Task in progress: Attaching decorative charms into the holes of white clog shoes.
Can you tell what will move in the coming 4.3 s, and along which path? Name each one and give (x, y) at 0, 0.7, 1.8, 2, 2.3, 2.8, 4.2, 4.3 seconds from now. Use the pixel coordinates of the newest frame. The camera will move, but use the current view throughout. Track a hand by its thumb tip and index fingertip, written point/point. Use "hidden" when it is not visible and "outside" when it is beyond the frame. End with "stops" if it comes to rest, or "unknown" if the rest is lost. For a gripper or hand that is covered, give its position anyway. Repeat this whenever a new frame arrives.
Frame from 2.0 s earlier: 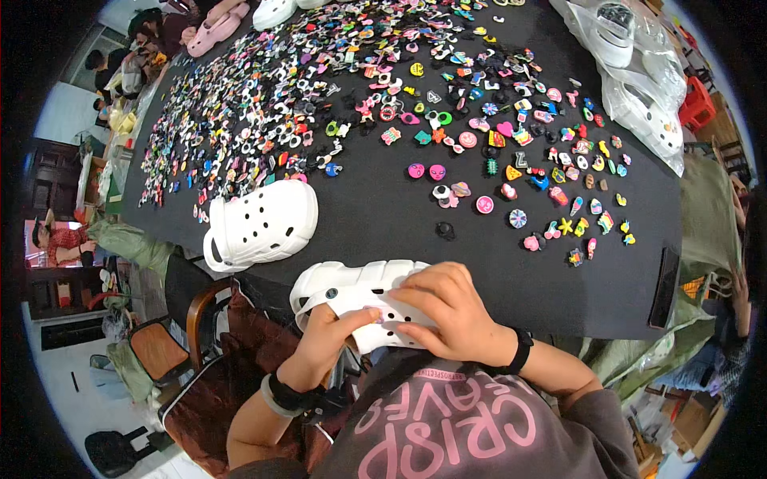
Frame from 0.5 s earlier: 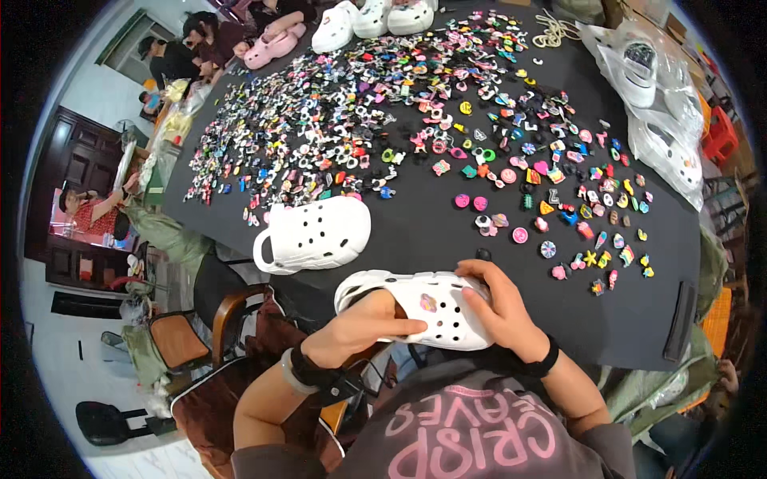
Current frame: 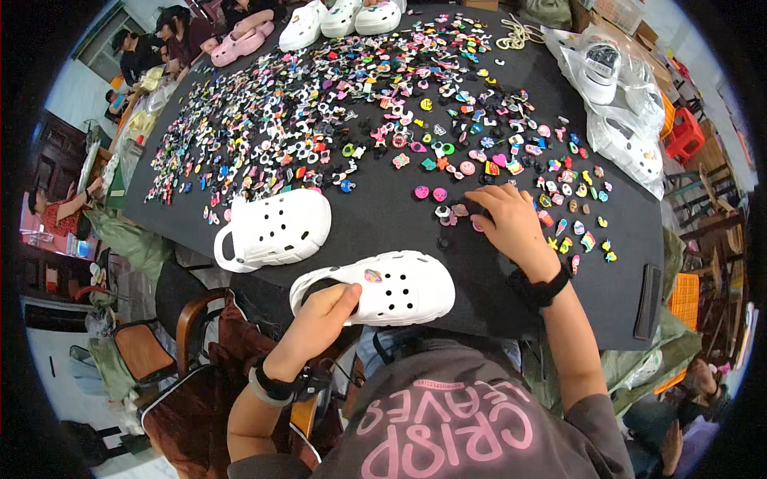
white clog with strap back: (378, 290) (389, 286) (324, 220) stops
white clog with strap forward: (274, 230) (274, 230) (274, 230) (274, 230) (277, 229) (246, 302) (272, 249) (275, 252)
pink planet charm: (373, 275) (395, 273) (323, 225) stops
pink planet charm: (460, 210) (460, 210) (461, 268) (440, 279) (416, 285) (364, 286) (428, 288) (426, 288)
left hand: (356, 285)/(364, 307) (381, 308)/(371, 306) (210, 211)/(205, 199) (230, 226)/(238, 231) (258, 217)/(258, 213) (244, 339)/(237, 315) (262, 256)/(272, 243) (266, 260)/(276, 247)
right hand: (478, 218)/(472, 199) (474, 211)/(470, 199) (451, 285)/(456, 264) (437, 295)/(437, 274) (416, 300)/(415, 275) (369, 299)/(365, 280) (428, 301)/(427, 279) (426, 302)/(424, 280)

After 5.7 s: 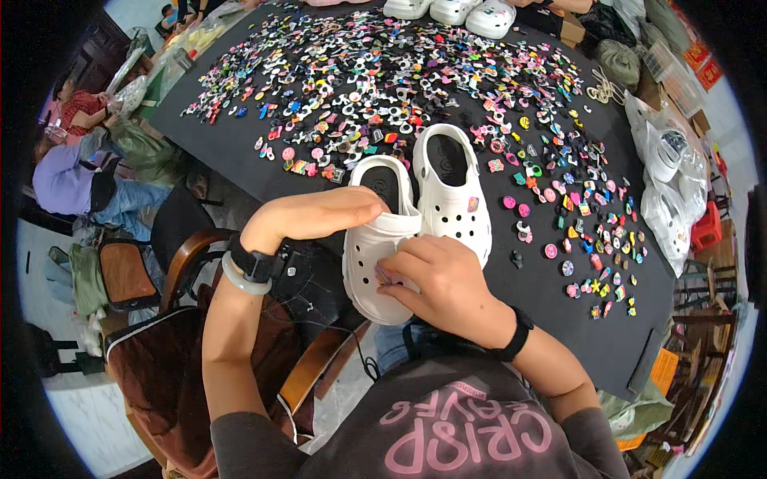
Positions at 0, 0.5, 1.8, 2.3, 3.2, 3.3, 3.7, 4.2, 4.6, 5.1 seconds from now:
white clog with strap forward: (380, 237) (379, 235) (381, 240) (378, 240) (375, 227) (376, 228) (385, 238) (380, 247) (385, 202) (388, 206)
pink planet charm: (386, 275) (360, 251) (357, 258) (353, 266) hidden hidden hidden hidden hidden (353, 208)
left hand: (375, 213)/(382, 216) (355, 255)/(352, 244) (352, 262)/(349, 256) (348, 267)/(343, 266) (328, 267)/(331, 264) (329, 265)/(331, 263) (334, 256)/(344, 252) (339, 275)/(348, 258) (353, 225)/(357, 201) (398, 151)/(378, 185)
right hand: (389, 290)/(389, 269) (370, 265)/(373, 252) (373, 254)/(372, 233) (368, 261)/(368, 243) (355, 271)/(356, 265) (359, 269)/(357, 261) (406, 309)/(402, 261) (525, 320)/(532, 302) (528, 320)/(531, 313) (526, 317)/(528, 311)

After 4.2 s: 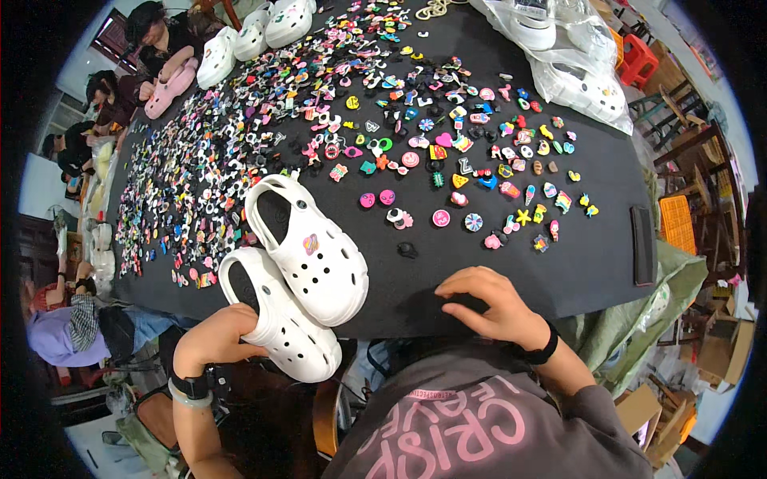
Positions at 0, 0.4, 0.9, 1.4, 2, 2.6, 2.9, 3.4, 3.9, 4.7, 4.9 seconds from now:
white clog with strap forward: (280, 317) (254, 285) stops
left hand: (266, 357)/(266, 339) (246, 317)/(239, 296) (232, 243)/(247, 270) (246, 318)/(242, 288) (242, 318)/(235, 296) (236, 317)/(213, 276) (268, 329)/(241, 312) (407, 323)/(409, 302) (437, 307)/(443, 281) (438, 316)/(439, 288) (441, 302)/(444, 281)
right hand: (447, 310)/(441, 291) (461, 300)/(459, 292) (461, 295)/(457, 290) (460, 295)/(457, 292) (454, 298)/(450, 292) (450, 303)/(447, 296) (453, 302)/(450, 293) (455, 300)/(452, 292) (452, 308)/(449, 300) (447, 324)/(441, 314) (471, 320)/(460, 302)

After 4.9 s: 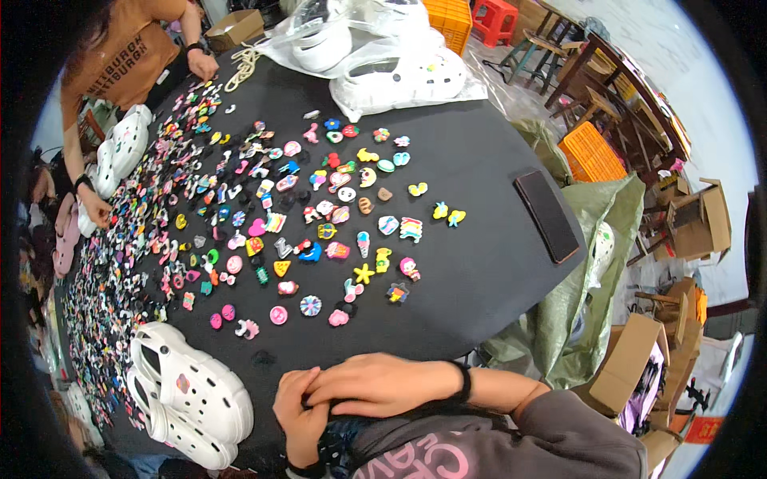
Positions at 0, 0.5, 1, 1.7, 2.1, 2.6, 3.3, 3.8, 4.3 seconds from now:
white clog with strap back: (194, 383) (194, 383) (194, 383) (194, 383) (194, 383) (190, 383) (223, 398) (271, 396) (271, 394)
pink planet charm: (182, 383) (182, 383) (182, 383) (182, 383) (182, 383) (182, 384) (216, 398) (284, 410) (279, 399)
yellow and blue charm: (455, 217) (450, 197) (359, 279) (208, 413) (210, 415) (208, 414) (252, 437) (322, 448) (312, 445)
left hand: (324, 389)/(312, 373) (340, 387)/(332, 382) (237, 473)/(231, 473) (247, 443)/(227, 437) (244, 442)/(227, 434) (194, 416)/(154, 377) (243, 438)/(229, 414) (293, 447)/(271, 437) (284, 440)/(272, 426)
right hand: (340, 410)/(321, 398) (465, 202)/(461, 184) (471, 203)/(472, 190) (208, 415)/(200, 404) (209, 414)/(208, 404) (208, 411)/(204, 404) (267, 441)/(248, 425) (334, 453)/(331, 446) (325, 449)/(325, 444)

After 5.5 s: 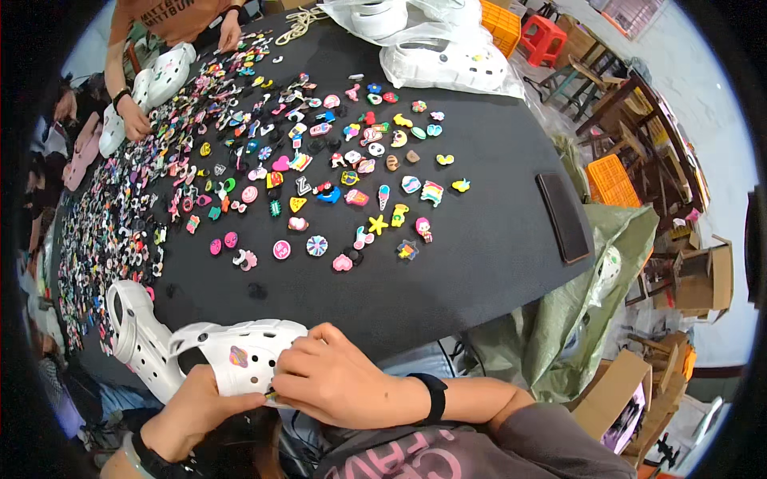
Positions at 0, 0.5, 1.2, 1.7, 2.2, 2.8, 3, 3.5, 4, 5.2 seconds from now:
white clog with strap back: (240, 357) (282, 347) (279, 349) (288, 355) (286, 354) (286, 352) (288, 356) (281, 361) stops
pink planet charm: (238, 356) (256, 357) (256, 349) (260, 360) (269, 360) (263, 361) (265, 362) (267, 361) (263, 357) (270, 360)
yellow and blue charm: (271, 395) (306, 383) (317, 377) (319, 376) stops
left hand: (269, 407)/(269, 382) (275, 409)/(282, 378) (281, 384)/(283, 344) (279, 397)/(294, 374) (293, 400)/(313, 376) (294, 410)/(306, 369) (287, 407)/(300, 381) (293, 404)/(304, 369) (292, 409)/(297, 407) (294, 398)/(307, 363)
right hand: (288, 401)/(288, 391) (321, 391)/(319, 383) (325, 383)/(310, 374) (343, 387)/(325, 374) (342, 377)/(327, 365) (324, 375)/(301, 310) (325, 374)/(293, 298) (330, 367)/(274, 306) (330, 367)/(272, 312) (333, 367)/(263, 317)

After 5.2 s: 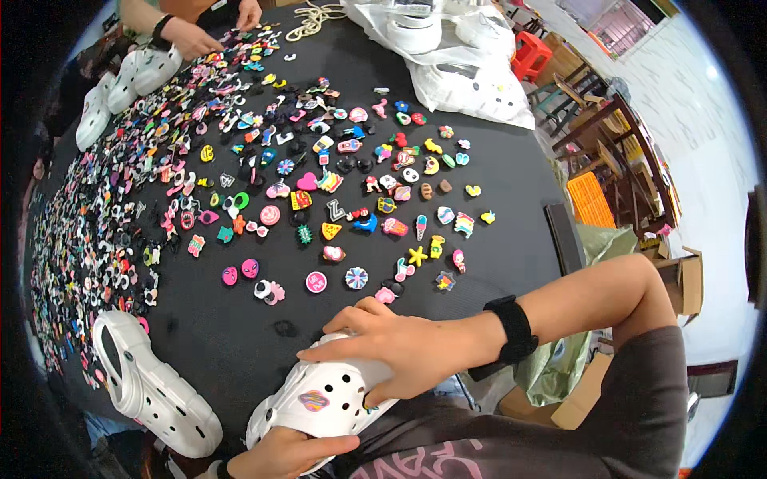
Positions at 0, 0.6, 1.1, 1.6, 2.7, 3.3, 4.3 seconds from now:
white clog with strap back: (321, 401) (334, 388) (330, 394) (328, 391) (335, 394) (333, 391) (302, 390)
pink planet charm: (313, 400) (312, 390) (312, 390) (312, 386) (313, 389) (313, 391) (275, 381)
yellow and blue charm: (369, 405) (378, 397) (377, 400) (378, 394) (378, 394) (378, 398) (345, 402)
left hand: (345, 435)/(347, 395) (357, 433)/(350, 375) (354, 430)/(349, 378) (351, 427)/(355, 392) (349, 430)/(347, 382) (356, 435)/(350, 383) (309, 415)/(295, 373)
right hand: (379, 398)/(303, 357) (400, 405)/(389, 346) (397, 395)/(383, 389) (387, 378)/(377, 369) (363, 378)/(353, 365) (387, 413)/(387, 392) (485, 324)/(489, 300)

